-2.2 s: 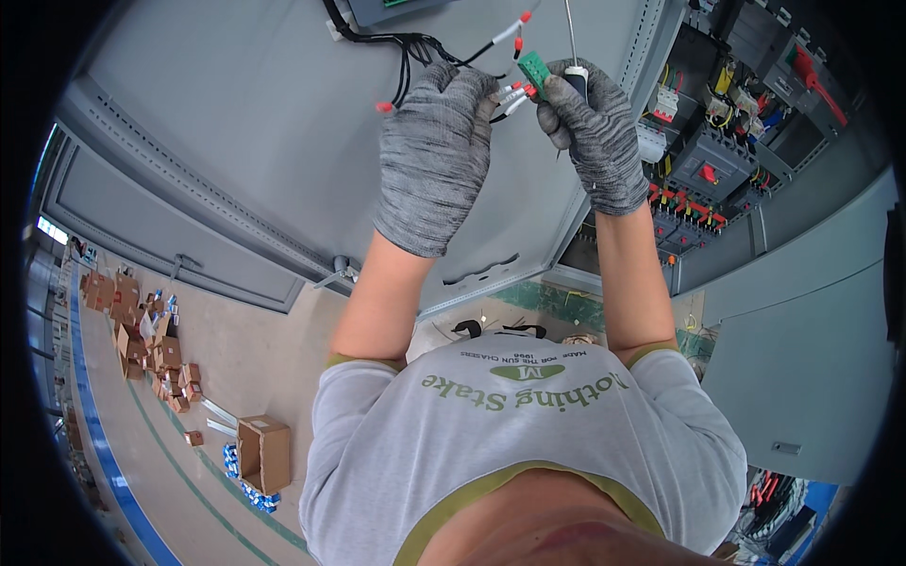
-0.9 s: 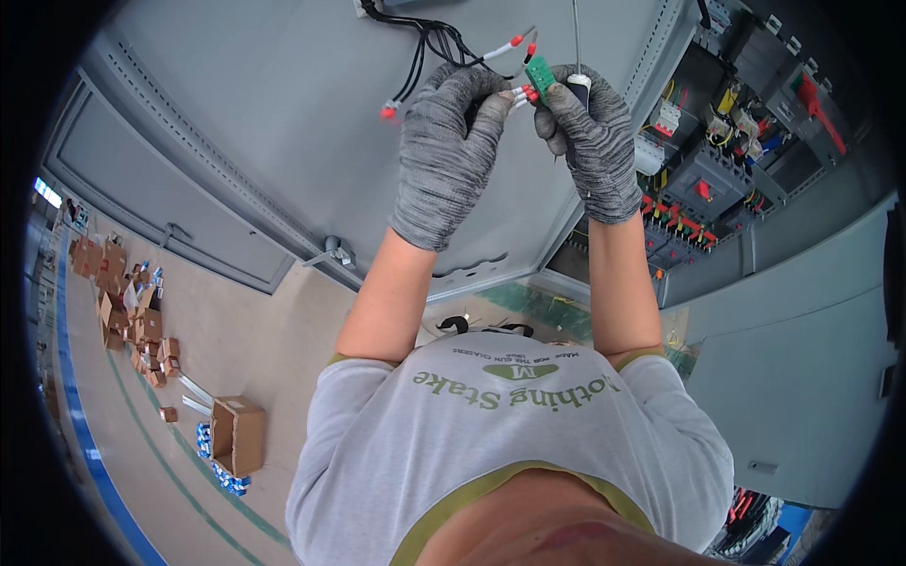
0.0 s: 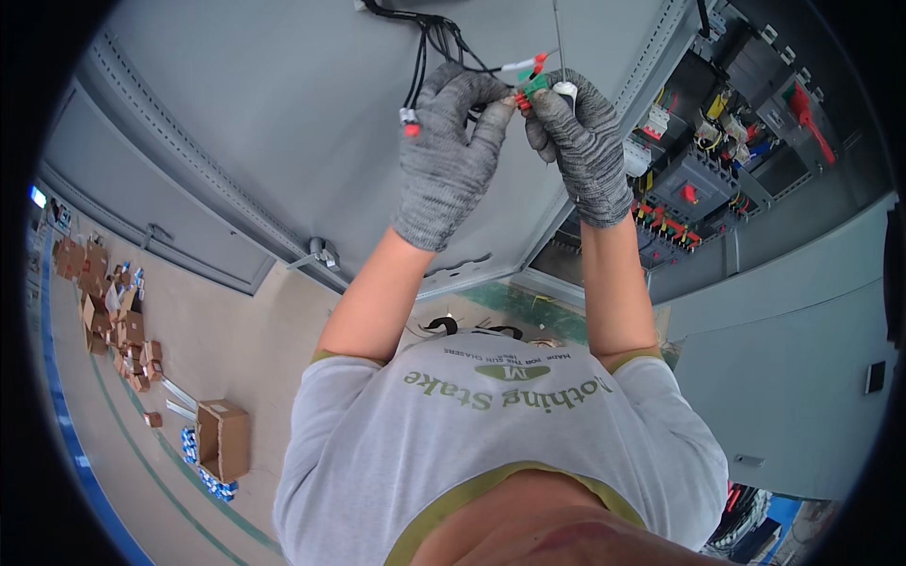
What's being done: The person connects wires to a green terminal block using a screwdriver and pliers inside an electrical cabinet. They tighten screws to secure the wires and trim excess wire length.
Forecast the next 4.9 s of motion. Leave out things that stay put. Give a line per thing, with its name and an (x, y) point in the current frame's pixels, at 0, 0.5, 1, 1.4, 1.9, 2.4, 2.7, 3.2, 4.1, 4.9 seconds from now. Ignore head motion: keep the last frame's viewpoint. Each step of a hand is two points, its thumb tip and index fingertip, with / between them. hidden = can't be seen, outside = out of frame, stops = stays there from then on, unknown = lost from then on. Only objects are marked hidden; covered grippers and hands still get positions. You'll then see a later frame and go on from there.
green terminal block: (535, 86) (551, 92) (552, 139) (510, 123) hidden hidden hidden hidden hidden (518, 125)
black and white screwdriver: (565, 89) (579, 102) (536, 290) hidden hidden hidden hidden hidden hidden hidden
yellow-handled cutting pliers: hidden hidden (541, 459) (541, 459) (541, 459) (541, 459) (540, 450) (519, 466) hidden (616, 258)
black wire bundle with red ferrules: (444, 45) (468, 57) (442, 98) (430, 91) hidden hidden hidden hidden hidden (440, 69)
left hand: (502, 100)/(498, 95) (494, 123)/(496, 105) (438, 111)/(421, 103) (428, 104)/(410, 91) (387, 173)/(376, 153) (441, 359)/(448, 354) (436, 379)/(438, 373) (434, 371)/(431, 365) (530, 436)/(530, 433) (532, 407)/(549, 404)
right hand: (539, 84)/(535, 100) (560, 94)/(546, 105) (528, 294)/(531, 286) (487, 449)/(489, 449) (494, 449)/(490, 451) (521, 459)/(524, 457) (534, 458)/(546, 454) (526, 472)/(530, 470) (519, 444)/(511, 446) (628, 274)/(618, 233)

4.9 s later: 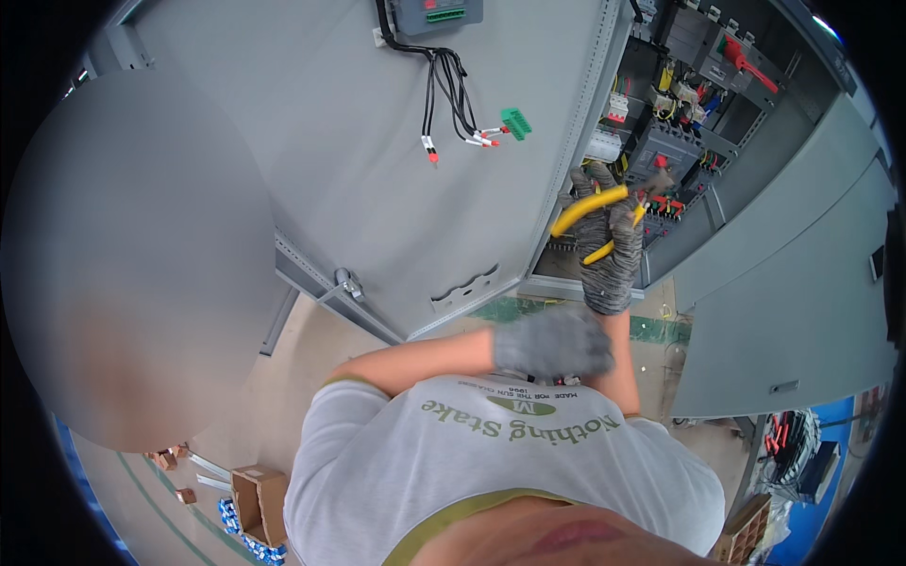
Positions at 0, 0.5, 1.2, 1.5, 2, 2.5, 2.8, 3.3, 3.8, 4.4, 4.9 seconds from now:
green terminal block: (517, 123) (517, 123) (521, 127) (522, 125) (521, 125) (525, 122) (522, 120) (523, 117) (530, 109) (524, 113) (522, 117)
yellow-handled cutting pliers: (617, 209) (581, 209) (514, 195) (521, 197) (523, 191) (523, 190) (535, 188) (556, 190) (547, 178) (527, 162) (527, 165)
black wire bundle with red ferrules: (449, 88) (448, 88) (450, 87) (452, 84) (452, 82) (454, 82) (453, 81) (447, 71) (449, 69) (444, 63) (450, 66)
left hand: (581, 364)/(595, 357) (475, 156)/(475, 141) (493, 153)/(493, 144) (502, 153)/(501, 143) (505, 152)/(506, 144) (510, 148)/(511, 141) (497, 152)/(495, 138) (499, 127)/(498, 114) (514, 115)/(512, 106) (493, 114)/(496, 104) (491, 126)/(497, 116)
right hand: (630, 215)/(613, 189) (589, 212)/(567, 188) (499, 215)/(506, 212) (505, 209)/(523, 203) (504, 204)/(523, 195) (500, 196)/(511, 193) (508, 197)/(508, 201) (536, 195)/(525, 205) (524, 186)/(516, 189) (504, 179)/(513, 174) (519, 176)/(541, 164)

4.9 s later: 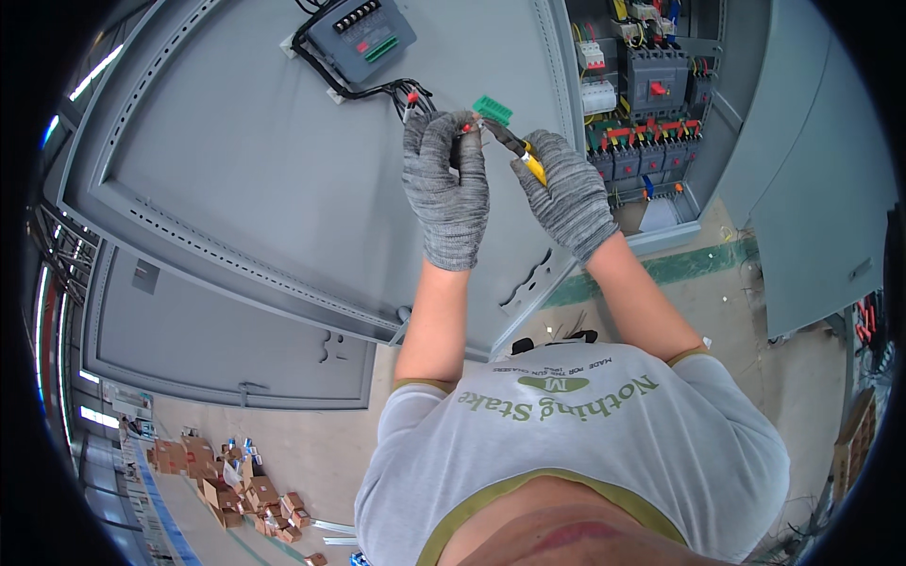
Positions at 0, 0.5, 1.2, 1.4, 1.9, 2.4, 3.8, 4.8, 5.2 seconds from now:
black and white screwdriver: hidden hidden hidden hidden hidden hidden hidden (651, 312) (625, 175)
yellow-handled cutting pliers: (521, 150) (519, 151) (530, 150) (540, 145) (525, 150) (548, 142) (650, 369) hidden hidden
black wire bundle with red ferrules: (403, 95) (405, 95) (409, 95) (409, 95) (408, 97) (413, 103) hidden (418, 112) (418, 112)
left hand: (467, 130)/(468, 118) (471, 134)/(470, 124) (488, 123)/(488, 114) (486, 125)/(485, 114) (477, 130)/(480, 117) (470, 148)/(470, 126) (681, 363)/(683, 371) (634, 293)/(630, 296) (531, 223)/(524, 210)
right hand: (518, 163)/(534, 142) (516, 165)/(533, 145) (511, 168)/(520, 169) (520, 163)/(528, 161) (516, 162)/(535, 141) (535, 155)/(529, 160) (641, 368)/(646, 375) (661, 322)/(650, 318) (602, 187)/(597, 185)

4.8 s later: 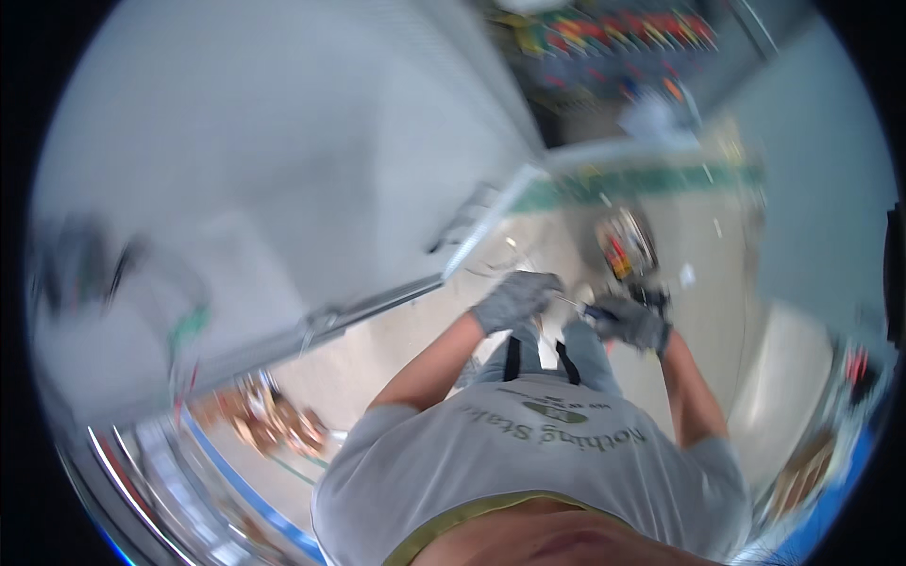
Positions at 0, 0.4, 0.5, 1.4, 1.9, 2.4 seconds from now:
green terminal block: (188, 325) (188, 325) (188, 325) (130, 264) (130, 257) (142, 255)
black and white screwdriver: (586, 308) (515, 181) (401, 175) (192, 152) (195, 144) (210, 148)
black wire bundle with red ferrules: (153, 272) (153, 272) (153, 272) (136, 260) (146, 262) (168, 252)
left hand: (557, 298)/(558, 291) (355, 291)/(344, 276) (293, 311)/(279, 304) (175, 259)/(147, 246) (193, 290)/(173, 304) (198, 334)/(194, 326)
right hand: (596, 327)/(586, 314) (470, 206)/(472, 192) (361, 209)/(364, 184) (167, 178)/(189, 179) (170, 183)/(188, 179) (185, 192)/(196, 188)

